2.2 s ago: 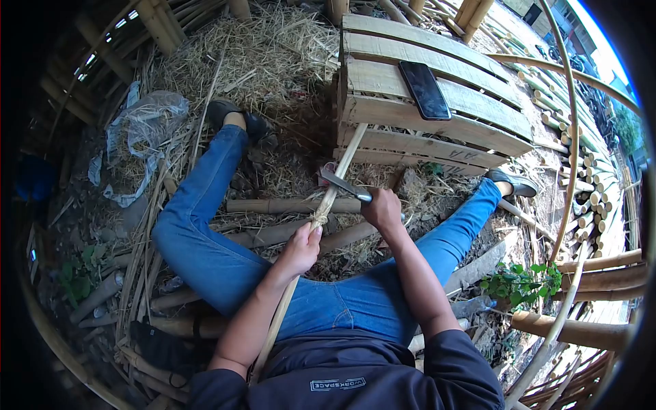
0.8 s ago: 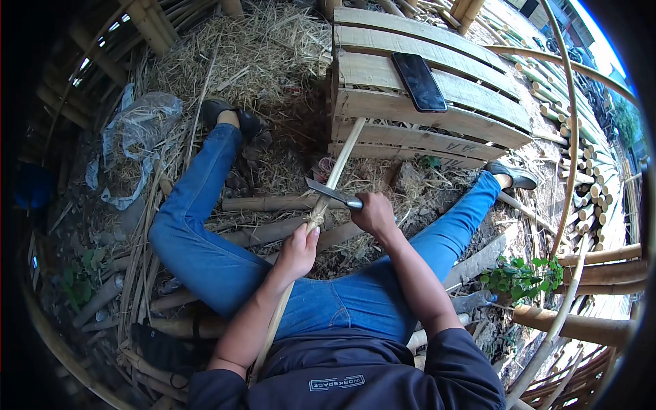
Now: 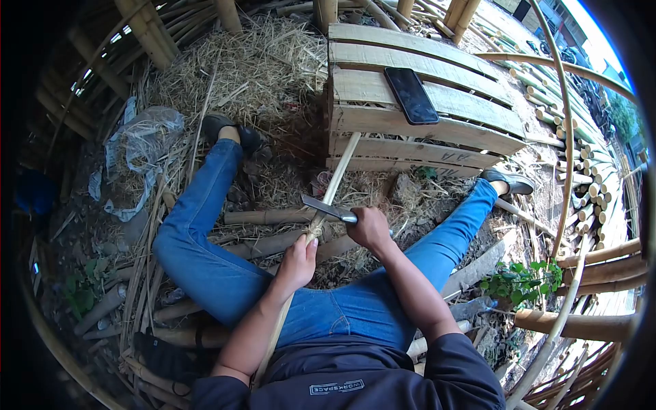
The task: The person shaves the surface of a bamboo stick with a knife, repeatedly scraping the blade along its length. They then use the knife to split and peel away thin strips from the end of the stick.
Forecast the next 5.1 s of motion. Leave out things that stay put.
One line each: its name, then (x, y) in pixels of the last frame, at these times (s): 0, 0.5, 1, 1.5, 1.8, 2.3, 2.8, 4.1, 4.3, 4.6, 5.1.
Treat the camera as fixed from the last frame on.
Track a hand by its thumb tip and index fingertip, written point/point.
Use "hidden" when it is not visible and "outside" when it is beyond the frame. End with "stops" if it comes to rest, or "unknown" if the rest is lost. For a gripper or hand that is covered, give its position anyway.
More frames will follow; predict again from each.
metal knife: (339, 214) (359, 196) (342, 216) (356, 200) (357, 196) (344, 205) (358, 195) (348, 203) stops
right hand: (354, 221)/(354, 218) (370, 208)/(370, 207) (355, 221)/(357, 217) (367, 210)/(367, 209) (367, 206)/(370, 207) (357, 212)/(358, 210) (367, 206)/(370, 204) (360, 207)/(359, 206) (358, 205)/(361, 205) stops

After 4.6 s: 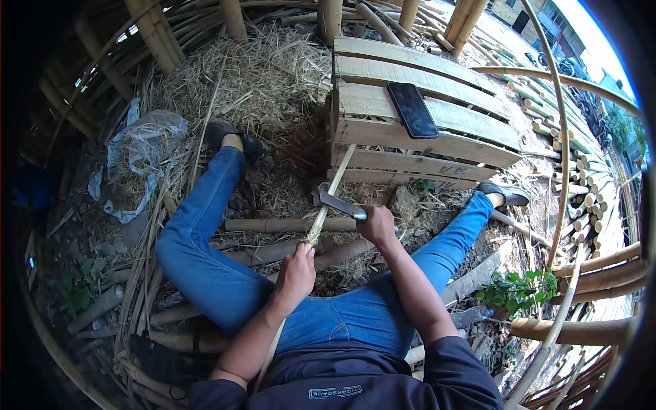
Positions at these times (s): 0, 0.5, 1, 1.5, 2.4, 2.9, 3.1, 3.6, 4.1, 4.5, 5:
metal knife: (351, 210) (349, 209) (351, 204) (352, 199) (358, 205) (341, 222) (340, 222) (355, 201) (339, 221) (355, 202) (346, 205)
right hand: (360, 214)/(364, 214) (361, 213)/(361, 211) (364, 212)/(366, 210) (362, 206)/(366, 208) (356, 218)/(365, 214) (344, 230)/(355, 231) (348, 230)/(354, 229) (364, 211)/(367, 212) (353, 229)/(352, 227) (369, 214)/(370, 214) (360, 216)/(361, 214)

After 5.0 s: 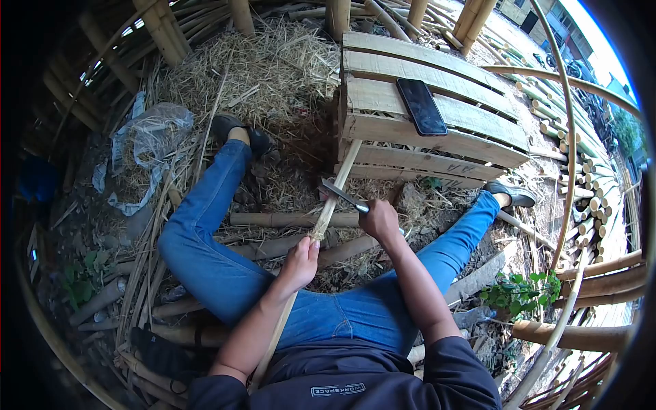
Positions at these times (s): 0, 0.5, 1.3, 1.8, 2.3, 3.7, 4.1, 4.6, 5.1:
metal knife: (353, 201) (349, 211) (358, 194) (363, 187) (371, 193) (349, 216) (361, 206) (346, 220) (369, 200)
right hand: (367, 212)/(367, 210) (363, 216)/(364, 214) (367, 209)/(370, 209) (375, 202)/(375, 200) (372, 200)/(381, 206) (360, 226)/(360, 222) (368, 217)/(372, 217) (356, 229)/(356, 227) (373, 210)/(376, 212)

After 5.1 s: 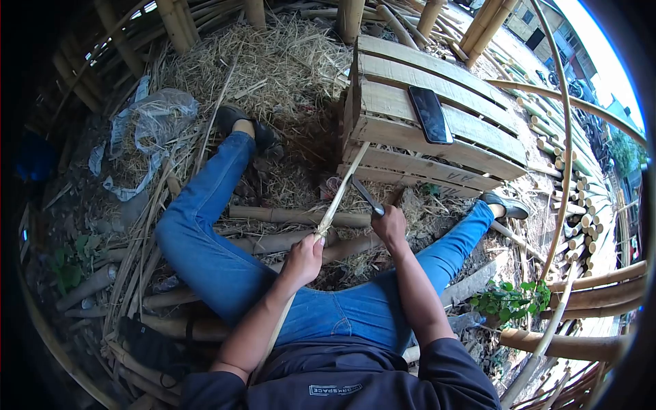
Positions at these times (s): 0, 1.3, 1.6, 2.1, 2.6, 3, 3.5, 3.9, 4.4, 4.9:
metal knife: (371, 201) (362, 199) (379, 196) (370, 193) (365, 196) (355, 205) (362, 199) (373, 190) (375, 201) (352, 205)
right hand: (375, 211)/(378, 213) (372, 211)/(371, 210) (384, 207)/(387, 208) (373, 207)/(374, 206) (372, 208)/(371, 208) (370, 212)/(371, 212) (375, 209)/(376, 206) (379, 205)/(380, 204) (374, 214)/(380, 207) (353, 220)/(360, 206)

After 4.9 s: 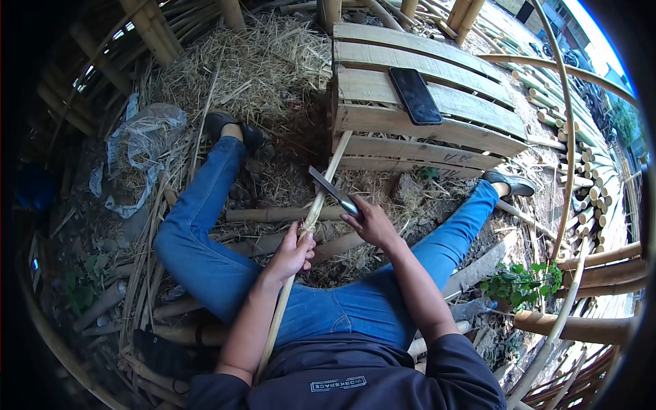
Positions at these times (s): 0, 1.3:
right hand: (345, 214)/(351, 198) (365, 211)/(367, 210)

